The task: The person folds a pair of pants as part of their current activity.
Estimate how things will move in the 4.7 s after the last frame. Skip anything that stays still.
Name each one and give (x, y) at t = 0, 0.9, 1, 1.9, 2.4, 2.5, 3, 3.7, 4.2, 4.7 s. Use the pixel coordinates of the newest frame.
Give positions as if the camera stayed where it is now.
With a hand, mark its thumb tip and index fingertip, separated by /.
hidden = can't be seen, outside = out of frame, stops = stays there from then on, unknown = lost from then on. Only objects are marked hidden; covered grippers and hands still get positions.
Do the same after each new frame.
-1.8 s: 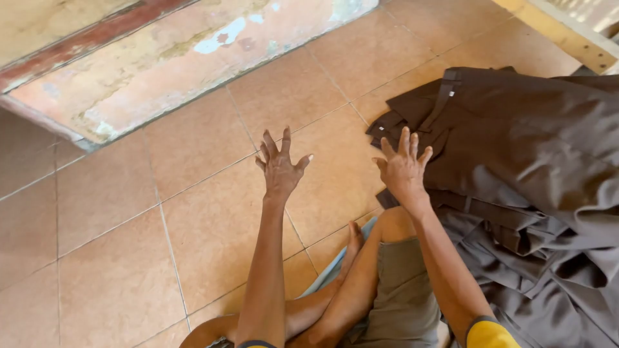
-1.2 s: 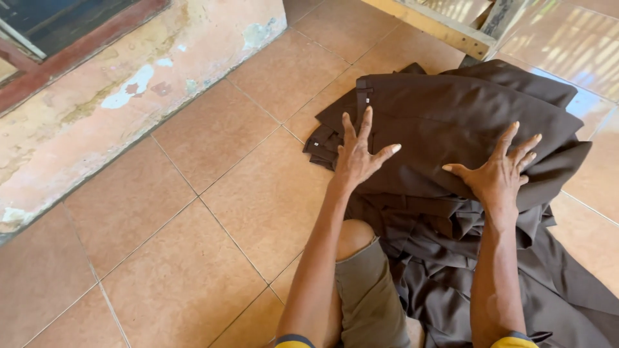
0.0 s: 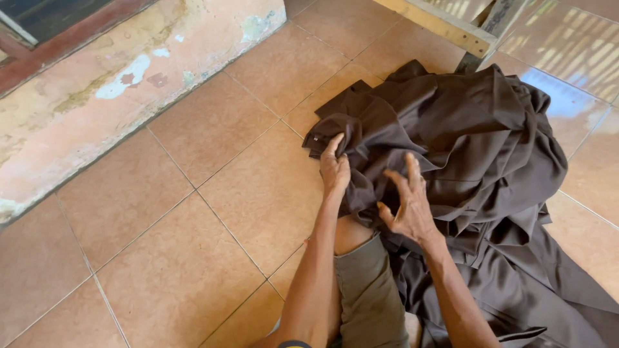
dark brown pants: (440, 150) (216, 250) (212, 258) (173, 310) (184, 311) (184, 304) (187, 299) (175, 311) (143, 335) (162, 329)
left hand: (342, 151)/(342, 130) (146, 272)/(148, 258) (148, 298)/(151, 283) (134, 340)/(118, 338) (219, 316)/(195, 314) (210, 319)/(189, 308) (227, 316)/(215, 307) (227, 296)/(184, 281) (215, 311)/(185, 284) (92, 341)/(106, 338)
right hand: (378, 205)/(385, 171) (236, 271)/(229, 254) (242, 286)/(225, 271) (228, 318)/(228, 296) (233, 277)/(223, 254) (239, 278)/(233, 258) (248, 260)/(256, 258) (235, 261)/(237, 257) (221, 286)/(204, 280) (233, 291)/(243, 271)

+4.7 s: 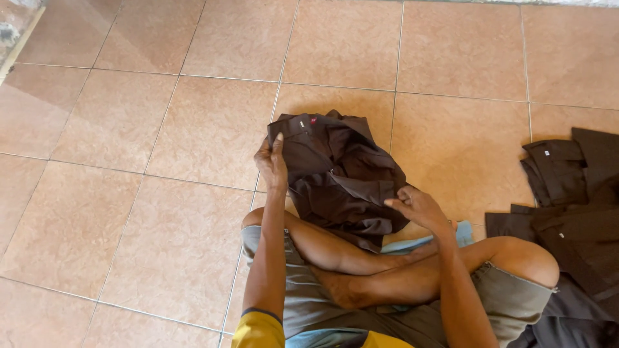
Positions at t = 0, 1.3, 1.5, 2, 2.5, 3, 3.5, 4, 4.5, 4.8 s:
dark brown pants: (337, 176) (349, 177) (347, 178) (326, 159) (345, 162) (350, 163) (349, 163) (355, 162) stops
left hand: (281, 133)/(287, 140) (380, 165)/(390, 163) (389, 179)/(392, 161) (266, 109)/(261, 114) (230, 156)/(231, 166) (229, 171)/(218, 179) (217, 175)/(210, 183) (212, 174)/(204, 184) stops
right hand: (388, 202)/(398, 195) (404, 185)/(407, 170) (397, 168)/(403, 154) (348, 210)/(344, 199) (381, 199)/(389, 172) (445, 191)/(448, 185) (412, 174)/(422, 165) (439, 181)/(447, 177) (421, 184)/(418, 175) (443, 158)/(450, 153)

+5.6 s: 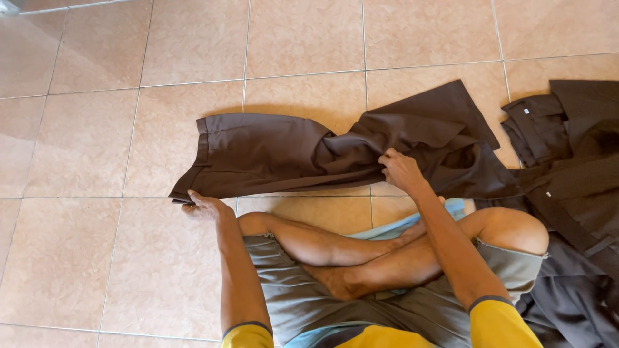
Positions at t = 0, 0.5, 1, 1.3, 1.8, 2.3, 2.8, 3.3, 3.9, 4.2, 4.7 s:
dark brown pants: (339, 152) (334, 152) (333, 154) (334, 155) (336, 158) (293, 145) (272, 137) (309, 158) (307, 154) (307, 155) (307, 159)
left hand: (194, 189)/(189, 199) (194, 188)/(189, 198) (194, 190)/(190, 200) (200, 195)/(189, 208) (339, 165)/(344, 152) (224, 133)/(226, 116) (190, 141)/(191, 124) (263, 188)/(266, 180) (306, 191)/(305, 181) (310, 188)/(309, 188) (309, 203)/(310, 196)
right hand: (384, 171)/(381, 164) (379, 181)/(384, 171) (374, 183)/(372, 179) (375, 194)/(370, 190) (352, 162)/(348, 158) (384, 157)/(385, 157) (452, 118)/(441, 115) (419, 168)/(421, 171) (423, 157)/(425, 163) (424, 154)/(431, 163) (421, 167)/(425, 166)

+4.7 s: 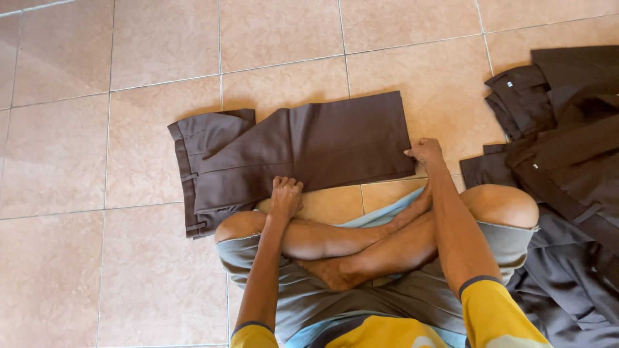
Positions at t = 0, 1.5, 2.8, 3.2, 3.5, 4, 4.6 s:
dark brown pants: (292, 155) (299, 153) (276, 155) (286, 151) (309, 151) (305, 150) (293, 152)
left hand: (298, 199)/(298, 192) (310, 179)/(306, 168) (337, 197)/(341, 182) (336, 190)/(332, 174) (315, 186)/(304, 172) (313, 185)/(295, 171) (312, 186)/(294, 172)
right hand: (408, 152)/(412, 151) (425, 137)/(429, 142) (379, 135)/(384, 132) (395, 134)/(401, 133) (431, 129)/(449, 123) (398, 144)/(399, 136) (407, 139)/(414, 138)

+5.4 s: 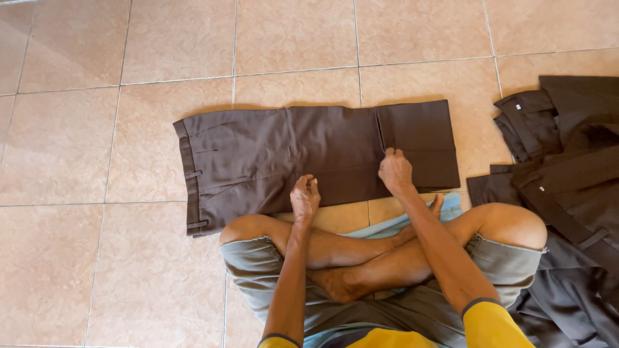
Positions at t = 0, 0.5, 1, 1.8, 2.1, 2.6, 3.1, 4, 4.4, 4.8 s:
dark brown pants: (314, 159) (298, 160) (297, 160) (310, 158) (316, 155) (314, 149) (293, 152) (353, 143) (354, 148) (354, 149)
left hand: (314, 179)/(312, 177) (319, 185)/(307, 180) (302, 193)/(295, 190) (307, 189)/(303, 186) (322, 198)/(320, 179) (337, 186)/(347, 184) (340, 220)/(347, 210) (319, 193)/(311, 195) (305, 176)/(297, 167) (287, 143)/(286, 137)
right hand: (385, 166)/(390, 158) (407, 146)/(416, 144) (404, 154)/(413, 155) (419, 153)/(427, 155) (431, 140)/(443, 150) (352, 97)/(354, 94) (344, 164)/(356, 169) (382, 154)/(396, 137) (342, 200)/(336, 186) (339, 204)/(332, 190)

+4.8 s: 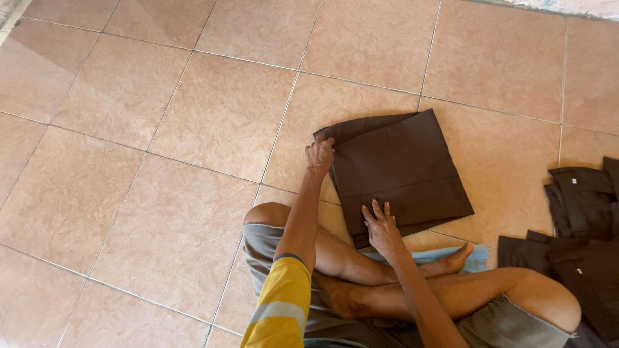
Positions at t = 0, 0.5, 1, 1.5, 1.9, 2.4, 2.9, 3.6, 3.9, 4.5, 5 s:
dark brown pants: (397, 176) (395, 174) (392, 173) (371, 169) (365, 154) (382, 148) (388, 170) (388, 173) stops
left hand: (332, 150)/(333, 144) (327, 142)/(324, 140) (353, 194)/(334, 192) (330, 180)/(319, 178) (333, 133)/(333, 121) (419, 176)/(420, 182) (351, 184)/(346, 175) (317, 191)/(311, 189) (321, 208)/(319, 211) (330, 185)/(318, 185) (338, 185)/(321, 185)
right hand: (366, 224)/(363, 208) (368, 223)/(363, 207) (370, 224)/(362, 206) (401, 211)/(413, 194) (396, 205)/(406, 192) (434, 198)/(408, 197) (430, 200)/(444, 205) (438, 204)/(444, 209) (443, 199)/(449, 203) (438, 193)/(450, 201) (435, 191)/(449, 200)

